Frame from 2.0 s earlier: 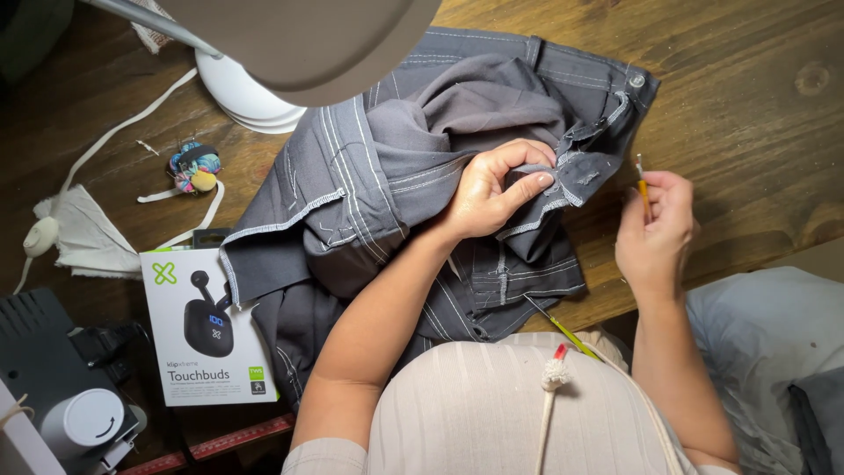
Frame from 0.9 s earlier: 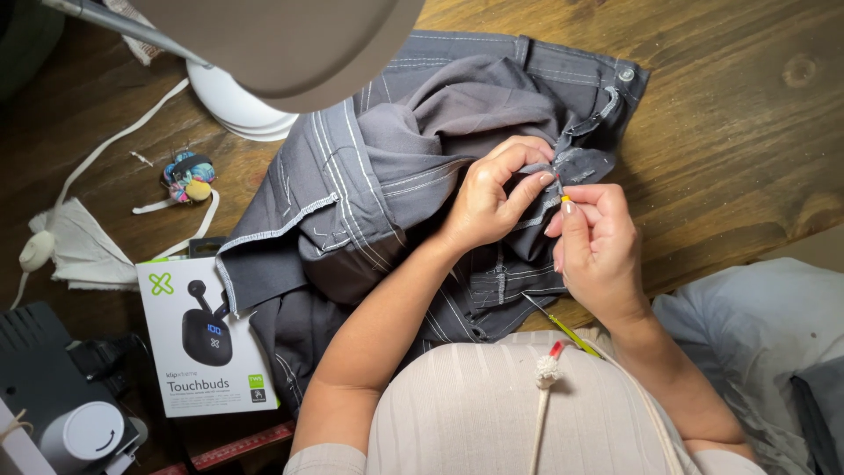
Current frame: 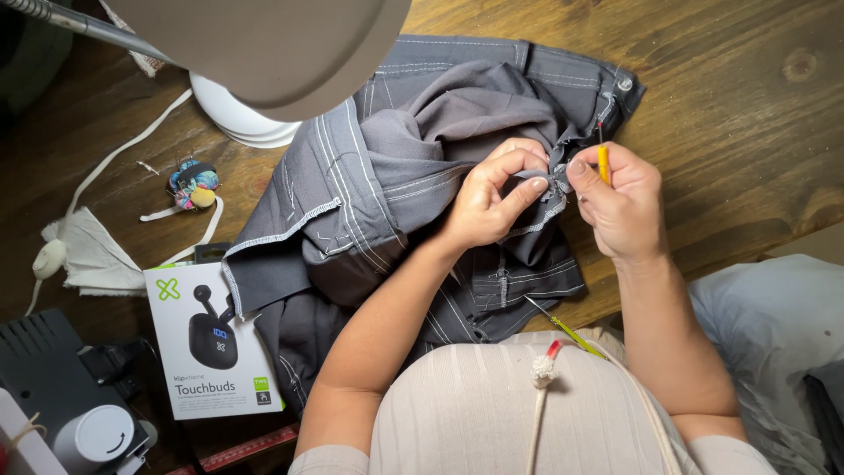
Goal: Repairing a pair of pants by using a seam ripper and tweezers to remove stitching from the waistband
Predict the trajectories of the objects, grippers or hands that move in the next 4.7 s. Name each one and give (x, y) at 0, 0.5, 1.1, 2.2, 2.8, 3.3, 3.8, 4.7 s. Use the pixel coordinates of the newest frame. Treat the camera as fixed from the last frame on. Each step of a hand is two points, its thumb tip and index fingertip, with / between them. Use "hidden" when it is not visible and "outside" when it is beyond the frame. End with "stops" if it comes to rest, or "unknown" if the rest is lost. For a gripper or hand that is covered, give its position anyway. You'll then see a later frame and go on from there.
yellow seam ripper: (604, 164) (584, 162) (622, 182) (584, 201) (591, 170) (596, 154) (585, 222) (573, 210)
right hand: (573, 160)/(571, 164) (558, 163)/(557, 174) (632, 185)/(619, 172) (589, 186)/(578, 183) (568, 167)/(565, 185) (561, 147)/(567, 169) (585, 230)/(580, 226) (579, 209)/(572, 221)

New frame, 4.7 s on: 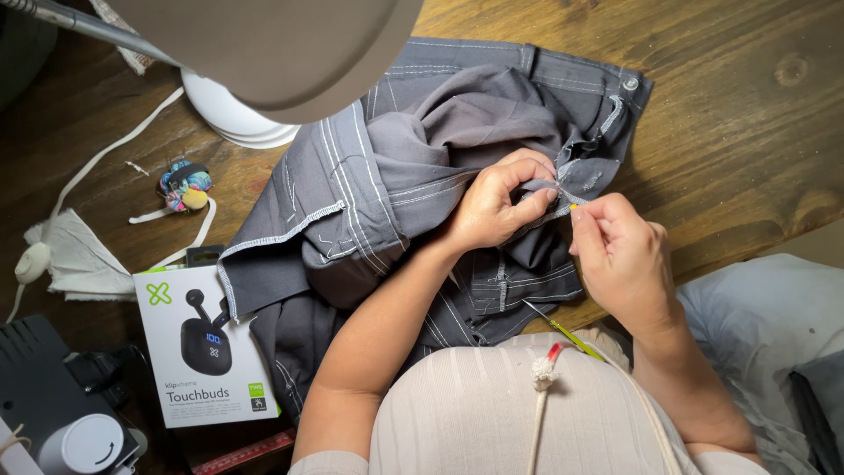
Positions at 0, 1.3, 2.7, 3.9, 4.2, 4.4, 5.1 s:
gray pants with white stitching: (425, 195) (426, 193) (428, 193) (421, 210) (424, 221) stops
yellow seam ripper: (576, 210) (577, 208) (604, 191) (684, 148) (692, 147) stops
gray zipper: hidden hidden hidden (567, 216) (623, 215) (680, 225) (799, 108)
left hand: (553, 192)/(553, 190) (552, 185)/(550, 186) (554, 186)/(559, 187) (588, 242)/(567, 237) (662, 274)/(632, 260) (647, 313)/(626, 303) (655, 265)/(662, 248)
right hand: (582, 209)/(575, 221) (587, 204)/(581, 222) (572, 180)/(583, 178) (680, 157)/(701, 143) (673, 241)/(669, 249) (827, 210)/(807, 214) outside

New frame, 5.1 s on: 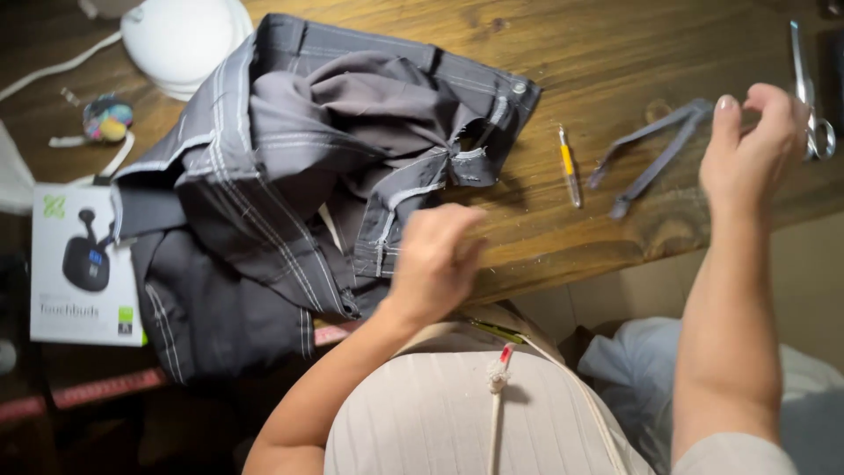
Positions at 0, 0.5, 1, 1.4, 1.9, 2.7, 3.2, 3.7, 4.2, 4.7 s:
gray pants with white stitching: (310, 178) (310, 178) (315, 179) (299, 153) (293, 168) (282, 170) stops
left hand: (481, 238)/(481, 218) (405, 257)/(377, 250) (425, 169)/(421, 138) (362, 179)/(373, 87) (413, 204)/(384, 104) (426, 189)/(397, 109) (414, 184)/(371, 116) (430, 237)/(417, 174) (429, 247)/(423, 181) (418, 196)/(399, 100)
right hand: (730, 103)/(752, 95) (450, 229)/(456, 202) (529, 244)/(536, 225) (495, 224)/(503, 203) (438, 176)/(445, 156) (416, 159)/(415, 151) (593, 166)/(594, 167) (402, 141)/(402, 138) (415, 122)/(416, 123) (414, 161)/(398, 149)

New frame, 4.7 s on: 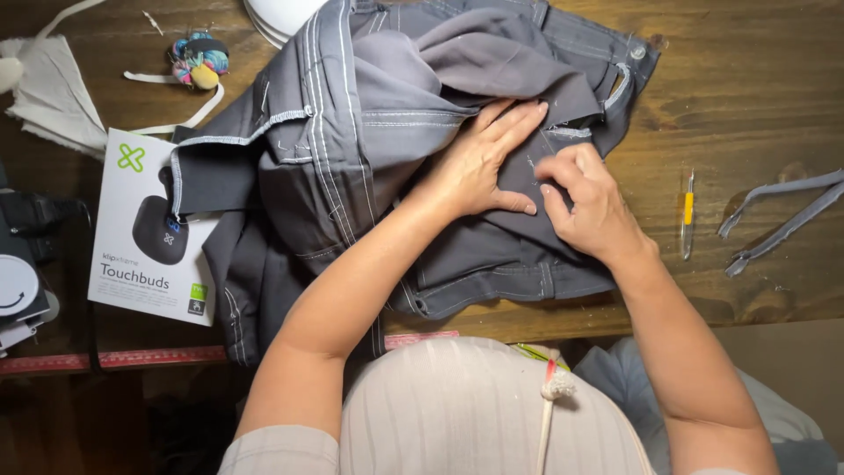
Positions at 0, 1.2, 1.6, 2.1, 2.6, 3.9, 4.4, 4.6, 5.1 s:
gray pants with white stitching: (396, 165) (396, 165) (396, 165) (396, 165) (396, 165) (396, 165) (396, 165) (430, 169) (475, 247)
left hand: (531, 219)/(544, 112) (527, 223)/(541, 108) (524, 224)/(546, 110) (522, 223)/(544, 109) (522, 225)/(543, 110) (493, 218)/(488, 107) (485, 199)/(514, 171) (441, 139)/(452, 106) (483, 249)/(517, 203)
right hand: (547, 184)/(535, 169) (544, 193)/(527, 173) (542, 189)/(525, 158) (542, 189)/(526, 158) (522, 188)/(522, 147) (465, 206)/(513, 149) (503, 173)/(572, 128) (590, 176)/(667, 191) (655, 279)/(721, 271)

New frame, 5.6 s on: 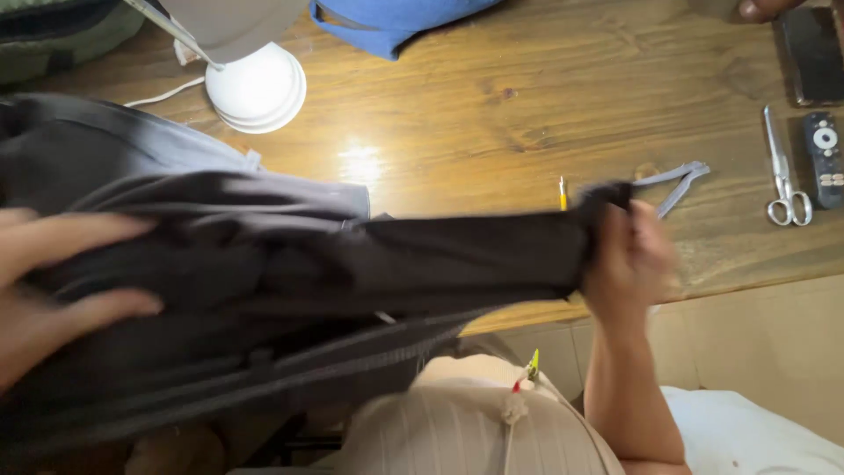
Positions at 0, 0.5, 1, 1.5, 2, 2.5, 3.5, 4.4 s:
gray pants with white stitching: (277, 270) (334, 251) (319, 223) stops
left hand: (152, 307)/(146, 228) (441, 257)/(458, 202) (435, 260)/(461, 208) (431, 262)/(462, 210) (427, 267)/(459, 217) (469, 200)/(485, 141) (472, 195)/(498, 142) (469, 198)/(499, 149)
right hand: (618, 209)/(604, 215) (506, 169)/(525, 168) (485, 176)/(493, 185) (483, 182)/(489, 194) (475, 179)/(489, 161) (528, 175)/(524, 180) (493, 176)/(500, 188) (483, 186)/(496, 170)

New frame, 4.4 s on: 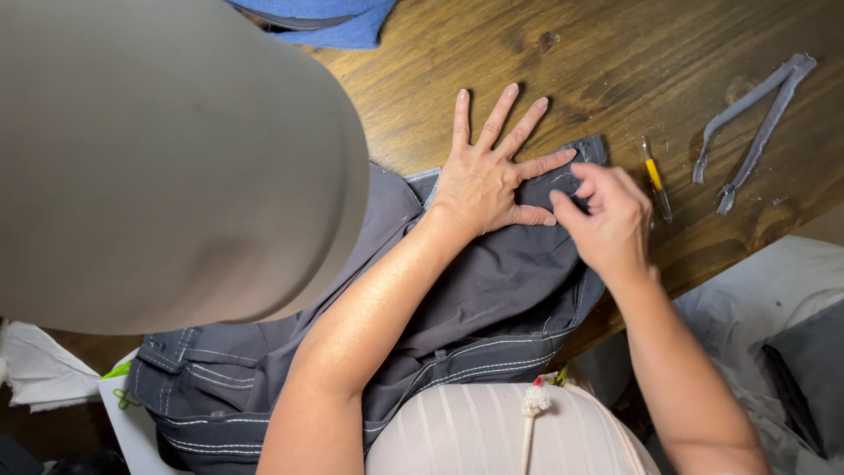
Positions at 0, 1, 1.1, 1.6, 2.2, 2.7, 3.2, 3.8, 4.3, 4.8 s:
left hand: (556, 226)/(576, 148) (558, 228)/(574, 139) (557, 229)/(574, 140) (559, 232)/(583, 152) (560, 230)/(582, 149) (561, 231)/(582, 147) (561, 230)/(582, 148) (535, 198)/(557, 154) (536, 205)/(548, 150) (781, 346)/(801, 338)
right hand: (556, 193)/(572, 171) (570, 172)/(569, 179) (582, 176)/(579, 182) (684, 210)/(692, 193) (580, 163)/(587, 170) (810, 228)/(810, 240) (644, 147)/(642, 156) (603, 204)/(615, 193) (605, 193)/(604, 190) (678, 339)/(713, 310)

